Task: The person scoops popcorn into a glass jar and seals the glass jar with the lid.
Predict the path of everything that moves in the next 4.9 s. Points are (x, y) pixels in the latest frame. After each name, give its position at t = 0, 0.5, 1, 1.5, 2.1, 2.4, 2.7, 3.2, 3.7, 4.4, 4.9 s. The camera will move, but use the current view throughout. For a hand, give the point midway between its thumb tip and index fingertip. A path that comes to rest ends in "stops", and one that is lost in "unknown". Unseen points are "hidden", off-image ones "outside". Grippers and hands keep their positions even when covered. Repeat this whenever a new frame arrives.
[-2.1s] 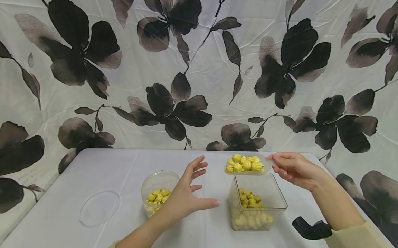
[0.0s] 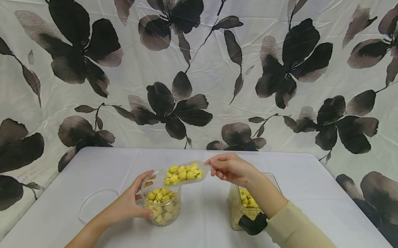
translucent plastic scoop: (188, 173) (178, 177) (175, 176) (179, 171) (199, 162) (222, 155) (238, 156) (258, 156) (272, 158) (282, 164) (269, 180)
left hand: (150, 189) (153, 189) (152, 190) (153, 191) (153, 190) (151, 189) (145, 185) (146, 173) (170, 167) (201, 176) (227, 187)
right hand: (201, 163) (192, 164) (180, 163) (186, 161) (215, 151) (237, 147) (252, 149) (274, 150) (288, 153) (296, 158) (272, 169)

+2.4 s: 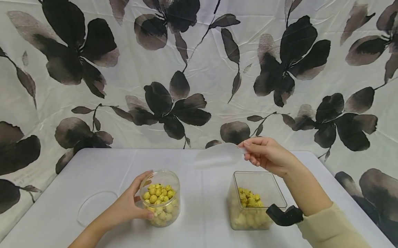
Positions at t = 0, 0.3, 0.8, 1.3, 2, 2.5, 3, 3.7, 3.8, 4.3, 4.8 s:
translucent plastic scoop: (220, 155) (236, 155) (257, 155) (271, 157) (281, 163) (268, 179) (261, 193) (258, 192) (256, 191) (254, 198) (259, 195)
left hand: (149, 189) (143, 185) (144, 174) (168, 168) (200, 176) (225, 187) (233, 188) stops
right hand: (235, 147) (251, 148) (272, 149) (286, 151) (295, 156) (270, 168) (253, 185) (251, 182) (249, 181) (245, 190) (254, 186)

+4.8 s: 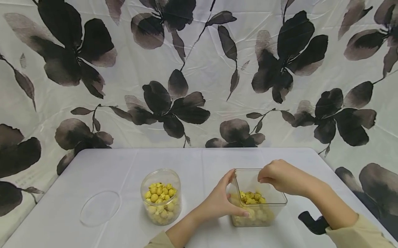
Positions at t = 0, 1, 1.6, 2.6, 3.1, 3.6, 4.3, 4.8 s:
translucent plastic scoop: (259, 192) (256, 190) (256, 190) (255, 191) (256, 190) (253, 189) stops

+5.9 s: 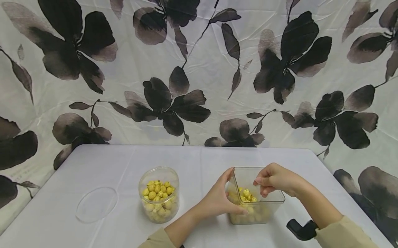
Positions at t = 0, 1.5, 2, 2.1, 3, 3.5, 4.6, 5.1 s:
translucent plastic scoop: (250, 194) (250, 195) (254, 194) (255, 194) (258, 191) (258, 189) (258, 191) (263, 196)
right hand: (247, 183) (253, 187) (260, 185) (261, 185) (263, 178) (266, 177) (266, 179) (273, 185)

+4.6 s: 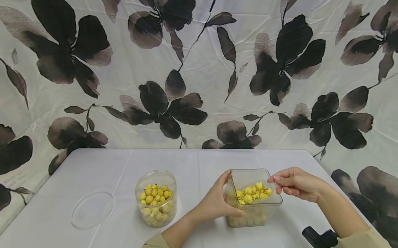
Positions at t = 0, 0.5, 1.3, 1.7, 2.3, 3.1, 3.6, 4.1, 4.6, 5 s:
right hand: (263, 180) (271, 186) (271, 181) (271, 180) (272, 180) (270, 177) (271, 179) stops

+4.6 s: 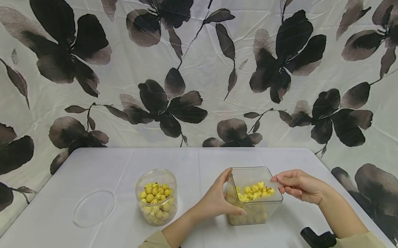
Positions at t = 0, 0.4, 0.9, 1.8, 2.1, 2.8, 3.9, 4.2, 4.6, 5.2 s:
translucent plastic scoop: (257, 192) (258, 191) (258, 187) (260, 179) (262, 177) (263, 172) (254, 163) (248, 161) (234, 160) (206, 169)
left hand: (232, 185) (232, 185) (233, 185) (232, 185) (232, 185) (230, 184) (211, 178) (199, 175) (175, 173) (151, 179)
right hand: (268, 180) (269, 180) (270, 177) (273, 171) (275, 169) (277, 164) (270, 156) (265, 154) (250, 152) (221, 158)

